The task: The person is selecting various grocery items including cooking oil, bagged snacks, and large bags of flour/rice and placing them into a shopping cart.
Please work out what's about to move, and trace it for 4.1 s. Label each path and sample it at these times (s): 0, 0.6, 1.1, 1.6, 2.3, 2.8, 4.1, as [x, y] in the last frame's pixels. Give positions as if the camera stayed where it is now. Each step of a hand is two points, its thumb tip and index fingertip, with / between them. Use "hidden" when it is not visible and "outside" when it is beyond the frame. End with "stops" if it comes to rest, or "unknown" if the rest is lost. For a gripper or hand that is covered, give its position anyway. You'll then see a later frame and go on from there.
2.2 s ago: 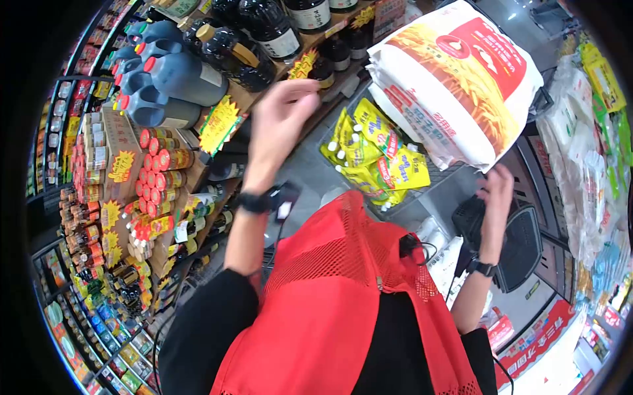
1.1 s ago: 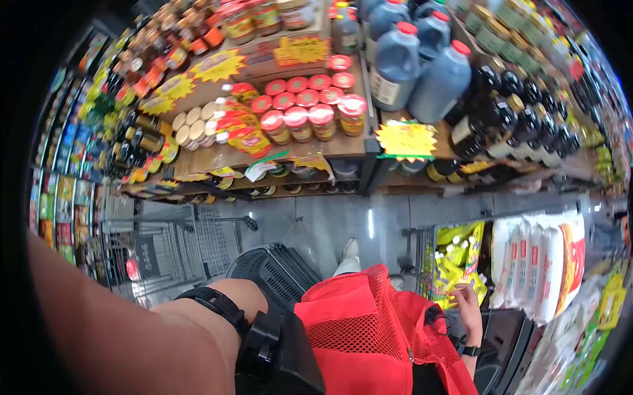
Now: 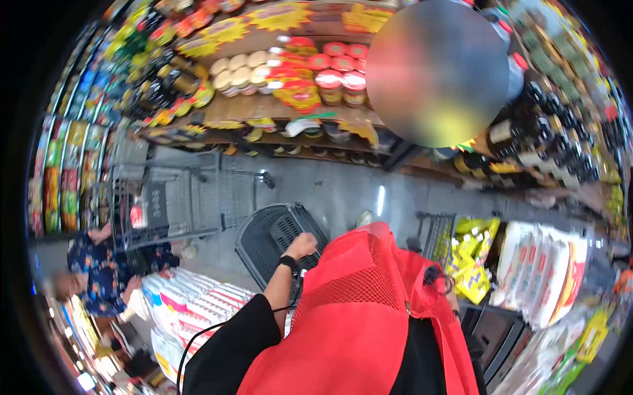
shopping cart loaded with flour bags: [497, 267] [497, 267] [497, 267] [529, 278] [530, 282] [542, 269] [537, 284]
left hand: [317, 248]/[314, 248] [390, 209]/[391, 212] [471, 250]/[466, 252] [474, 283]/[470, 278] [464, 304]/[459, 294] [473, 292]/[467, 279] [472, 304]/[467, 304]
right hand: [437, 279]/[440, 272] [466, 292]/[469, 287] [488, 334]/[489, 330] [511, 320]/[511, 316] [530, 320]/[529, 316] [537, 313]/[536, 310] [583, 295]/[576, 292]

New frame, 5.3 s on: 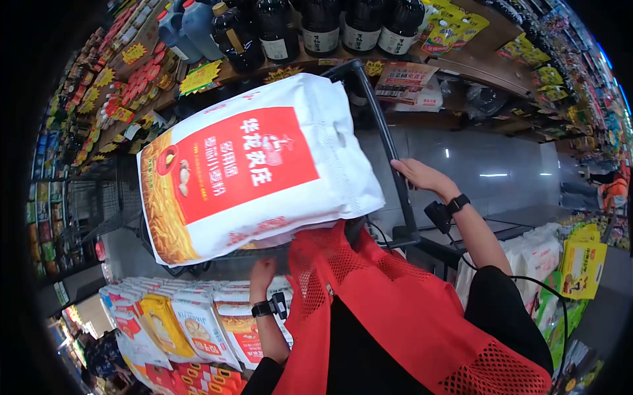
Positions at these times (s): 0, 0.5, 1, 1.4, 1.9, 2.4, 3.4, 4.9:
shopping cart loaded with flour bags: [282, 183] [275, 226] [259, 220] [307, 144] [319, 128] [339, 128] [348, 198] [318, 273]
bunch of yellow spouted pouches: [447, 34] [447, 34] [447, 34] [447, 34] [451, 35] [453, 30] [487, 52] hidden
left hand: [268, 261]/[266, 263] [373, 318]/[373, 301] [421, 305]/[421, 284] [434, 199]/[412, 187] [412, 141]/[399, 142] [430, 150]/[419, 152] [435, 216]/[425, 220] [422, 283]/[425, 288]
right hand: [397, 162]/[404, 178] [397, 241]/[390, 239] [389, 243]/[414, 238] [452, 84]/[447, 70] [464, 25]/[460, 13] [466, 20]/[468, 17] [510, 27]/[507, 25] [152, 272]/[148, 270]

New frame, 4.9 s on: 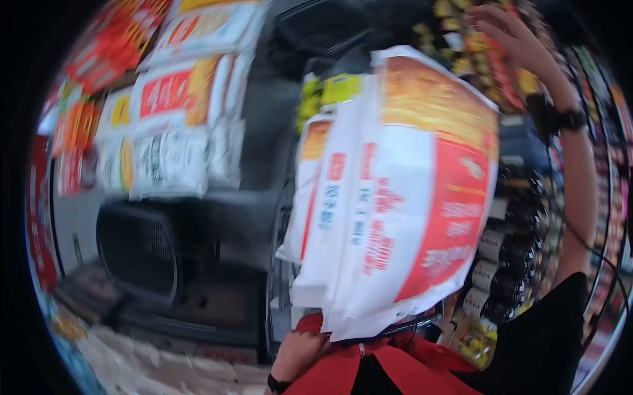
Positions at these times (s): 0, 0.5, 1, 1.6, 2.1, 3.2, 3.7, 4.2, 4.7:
shopping cart loaded with flour bags: [366, 212] [478, 293] [476, 325] [448, 337] [423, 313] [352, 389] [369, 383] outside outside
small bunch of yellow spouted pouches: [489, 353] [489, 353] [495, 340] [491, 366] [540, 115] hidden hidden hidden hidden
left hand: [332, 338]/[319, 338] [429, 368]/[431, 354] [452, 361]/[450, 348] [419, 390]/[420, 379] [380, 376]/[400, 369] outside outside outside outside
right hand: [484, 31]/[474, 22] [491, 367]/[497, 361] [501, 376]/[512, 376] outside [600, 190]/[603, 180] outside outside/[377, 393] outside outside

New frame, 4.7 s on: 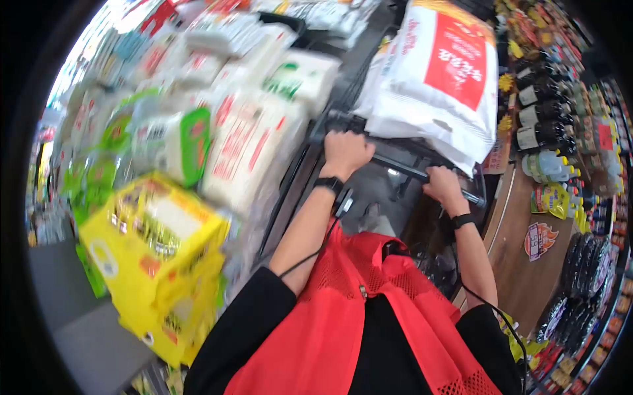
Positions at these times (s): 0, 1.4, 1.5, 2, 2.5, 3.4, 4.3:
shopping cart loaded with flour bags: [420, 104] [304, 374] [302, 377] outside outside outside outside
left hand: [368, 136]/[356, 139] [276, 389]/[275, 381] [274, 392]/[275, 384] outside outside outside outside
right hand: [428, 180]/[431, 174] outside/[320, 394] outside outside outside outside outside

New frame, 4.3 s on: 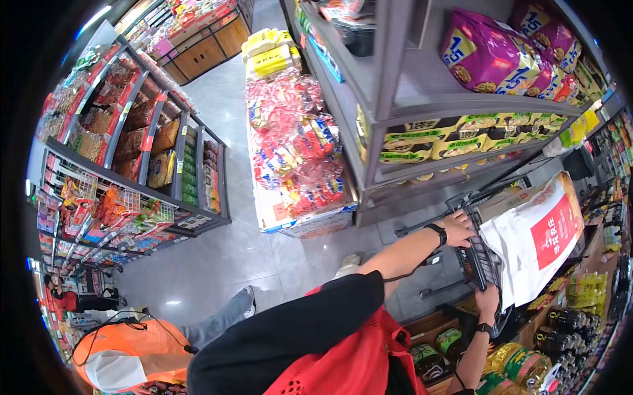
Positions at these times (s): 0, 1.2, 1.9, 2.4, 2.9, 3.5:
shopping cart loaded with flour bags: [509, 247] [318, 252] [150, 246] hidden hidden hidden
yellow snack bag: [69, 197] [69, 197] [69, 197] [70, 228] stops
left hand: [468, 247]/[468, 235] [245, 255]/[253, 249] [107, 235]/[108, 234] [72, 230]/[67, 227] [71, 229]/[65, 222] [66, 230]/[65, 229]
right hand: [478, 288]/[488, 285] [322, 310]/[337, 308] [154, 238]/[159, 231] [72, 230]/[68, 219] [70, 227]/[66, 222] [65, 223]/[64, 220]

